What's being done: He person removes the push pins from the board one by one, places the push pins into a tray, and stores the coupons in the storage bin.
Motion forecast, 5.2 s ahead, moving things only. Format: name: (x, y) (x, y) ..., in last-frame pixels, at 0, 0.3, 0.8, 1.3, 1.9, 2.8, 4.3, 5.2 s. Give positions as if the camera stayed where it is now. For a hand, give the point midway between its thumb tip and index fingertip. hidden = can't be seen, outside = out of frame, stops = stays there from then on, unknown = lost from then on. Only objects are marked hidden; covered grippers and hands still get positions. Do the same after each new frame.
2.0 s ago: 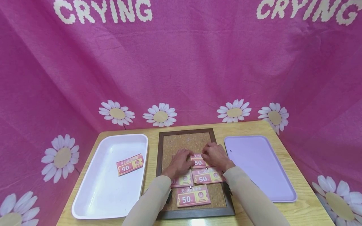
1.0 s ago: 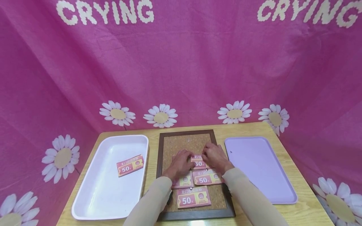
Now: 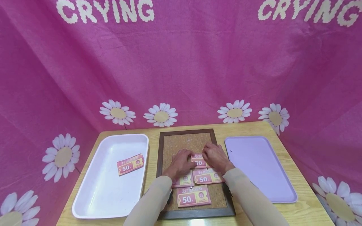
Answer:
pink and yellow coupon: (203, 161) (203, 161) (203, 161) (203, 161) (203, 161) (202, 160) (196, 155) (188, 149)
left hand: (197, 157) (197, 157) (197, 157) (197, 157) (197, 157) (197, 157) (189, 148) (181, 142)

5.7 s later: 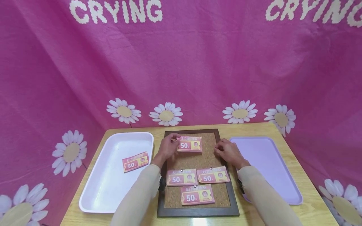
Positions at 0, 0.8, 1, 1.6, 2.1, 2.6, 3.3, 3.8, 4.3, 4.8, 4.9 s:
pink and yellow coupon: (189, 144) (183, 139) (181, 139) (174, 138) (171, 138) (165, 138) (159, 138) (152, 140) (147, 142) (142, 145) (142, 145)
left hand: (182, 138) (176, 134) (174, 135) (167, 134) (164, 134) (160, 135) (153, 136) (145, 137) (141, 139) (135, 142) (135, 143)
right hand: (215, 148) (220, 147) (220, 148) (222, 149) (223, 150) (223, 150) (225, 149) (227, 150) (227, 150) (230, 149) (230, 149)

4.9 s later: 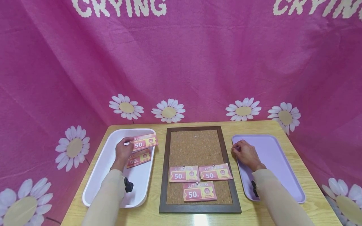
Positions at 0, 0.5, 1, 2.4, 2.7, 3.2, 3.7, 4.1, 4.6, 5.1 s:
pink and yellow coupon: (144, 142) (141, 145) (140, 149) (138, 153) stops
left hand: (137, 139) (134, 143) (133, 147) (140, 141) (144, 140) (149, 139) (155, 140) (159, 140) (167, 145) (172, 150)
right hand: (233, 147) (234, 147) (237, 147) (236, 145) (233, 144) (228, 144) (221, 145) (214, 145) (206, 153) (201, 156)

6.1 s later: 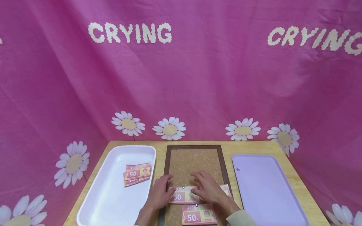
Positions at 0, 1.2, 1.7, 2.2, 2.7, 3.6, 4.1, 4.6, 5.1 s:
left hand: (176, 178) (177, 182) (179, 184) (179, 186) (178, 186) stops
right hand: (192, 178) (188, 181) (186, 182) stops

